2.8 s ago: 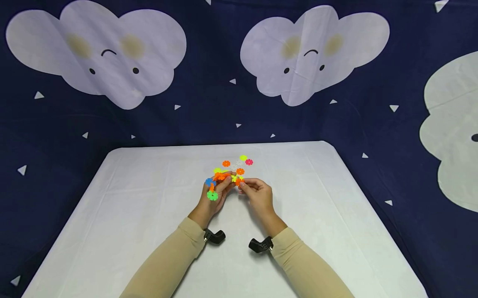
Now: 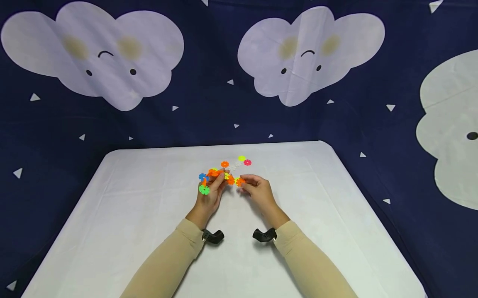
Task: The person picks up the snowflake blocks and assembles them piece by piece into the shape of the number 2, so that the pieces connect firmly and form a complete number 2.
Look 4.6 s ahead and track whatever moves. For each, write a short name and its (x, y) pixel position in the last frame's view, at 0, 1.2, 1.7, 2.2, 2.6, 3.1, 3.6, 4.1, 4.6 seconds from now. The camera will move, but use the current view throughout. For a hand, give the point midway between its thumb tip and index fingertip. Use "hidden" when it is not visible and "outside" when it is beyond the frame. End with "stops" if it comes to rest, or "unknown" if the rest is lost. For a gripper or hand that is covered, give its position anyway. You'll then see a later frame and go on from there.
yellow snowflake block: (239, 180) (239, 180) (239, 180) (239, 180) (239, 180) (239, 180) (241, 180) (241, 188) (242, 189)

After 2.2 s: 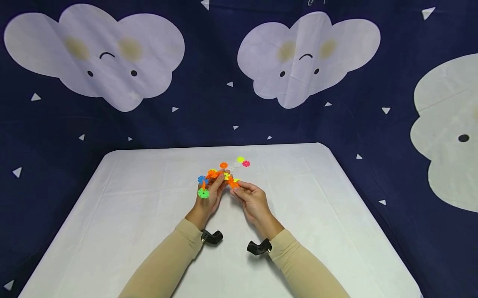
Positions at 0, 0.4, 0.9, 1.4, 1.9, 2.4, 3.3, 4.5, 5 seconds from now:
orange snowflake block: (231, 180) (227, 179) (228, 179) (228, 179) (229, 180) (228, 179) (229, 180) (229, 180) (222, 177)
yellow snowflake block: (238, 180) (238, 180) (238, 180) (240, 181) (240, 189) (241, 189) (238, 190) (238, 190) (231, 184)
left hand: (225, 172) (221, 170) (221, 170) (222, 171) (222, 170) (221, 170) (223, 173) (220, 176) (211, 176)
right hand: (236, 186) (238, 185) (237, 180) (237, 181) (239, 189) (240, 190) (239, 190) (236, 192) (245, 179)

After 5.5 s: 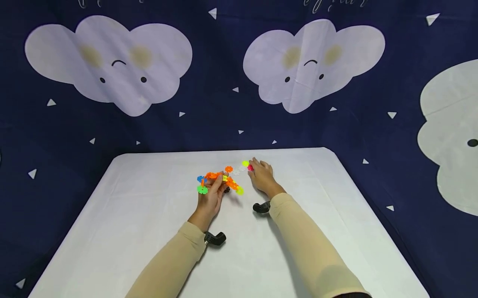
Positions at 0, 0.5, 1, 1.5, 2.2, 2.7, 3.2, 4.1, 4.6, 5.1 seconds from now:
pink snowflake block: (250, 167) (253, 175) (254, 190) (250, 196) (245, 198) (244, 197) (246, 197) (244, 199) (239, 192) (238, 192)
right hand: (249, 167) (250, 176) (254, 190) (251, 196) (246, 199) (246, 198) (246, 197) (245, 198) (249, 190) (237, 177)

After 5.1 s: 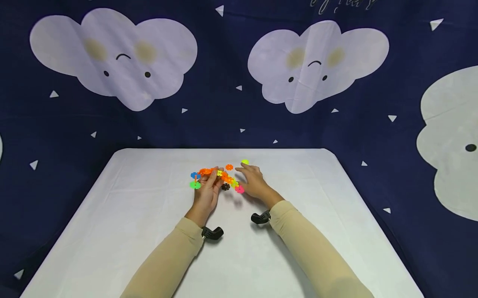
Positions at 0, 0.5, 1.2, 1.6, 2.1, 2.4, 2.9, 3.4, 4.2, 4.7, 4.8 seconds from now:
yellow snowflake block: (245, 162) (244, 162) (251, 176) (253, 192) (247, 198) (247, 197) (247, 197) (247, 199) (243, 195) stops
right hand: (237, 175) (243, 166) (249, 177) (253, 192) (247, 199) (247, 197) (247, 198) (247, 201) (244, 200) (250, 175) (245, 175)

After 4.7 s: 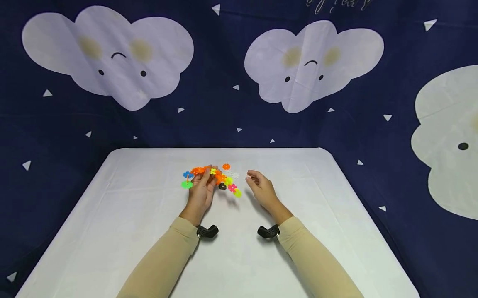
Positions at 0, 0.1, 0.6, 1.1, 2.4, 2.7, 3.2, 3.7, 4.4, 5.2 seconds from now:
multicolored snowflake block chain: (209, 171) (209, 170) (209, 171) (209, 170) (210, 170) (210, 171) (212, 171) (213, 171) (215, 168) (220, 164)
orange snowflake block: (218, 175) (219, 175) (219, 175) (219, 175) (219, 175) (219, 175) (221, 175) (220, 174) (223, 171) (226, 169)
white snowflake block: (235, 175) (235, 175) (236, 175) (241, 178) (243, 202) (241, 202) (240, 204) (241, 202) stops
left hand: (210, 168) (211, 167) (210, 167) (211, 167) (210, 167) (211, 167) (213, 166) (212, 167) (218, 169) (230, 175)
right hand: (247, 174) (242, 175) (233, 174) (238, 179) (244, 203) (243, 203) (242, 205) (243, 203) stops

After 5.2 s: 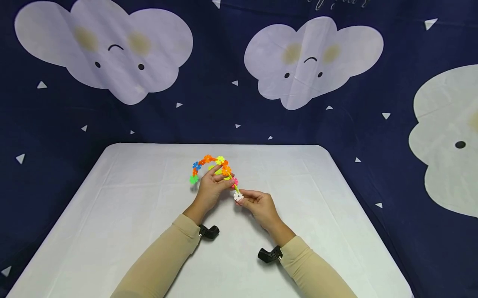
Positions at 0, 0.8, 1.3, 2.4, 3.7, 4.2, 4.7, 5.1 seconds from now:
multicolored snowflake block chain: (219, 161) (236, 153) (252, 151) (207, 138) (232, 148) (237, 152) (241, 152) (232, 147)
orange snowflake block: (225, 166) (240, 159) (253, 159) (209, 144) (233, 155) (238, 159) (241, 159) (232, 154)
orange snowflake block: (228, 171) (241, 166) (250, 165) (211, 151) (232, 160) (237, 165) (240, 165) (232, 161)
yellow snowflake block: (232, 176) (241, 173) (248, 171) (212, 157) (231, 167) (236, 172) (238, 172) (231, 167)
pink snowflake block: (235, 182) (241, 179) (247, 177) (213, 162) (231, 173) (234, 178) (235, 179) (231, 173)
yellow snowflake block: (237, 189) (241, 187) (244, 185) (214, 169) hidden hidden hidden hidden
white snowflake block: (238, 196) (241, 194) (242, 190) (214, 175) (227, 184) (229, 188) (230, 187) (227, 184)
black snowflake block: (221, 182) (221, 182) (221, 182) (221, 182) (235, 181) (234, 186) (235, 187) (232, 182)
left hand: (228, 172) (236, 174) (247, 187) (217, 169) (232, 182) (234, 186) (235, 185) (231, 181)
right hand: (239, 197) (242, 195) (245, 192) (225, 179) (237, 181) (237, 187) (237, 187) (241, 180)

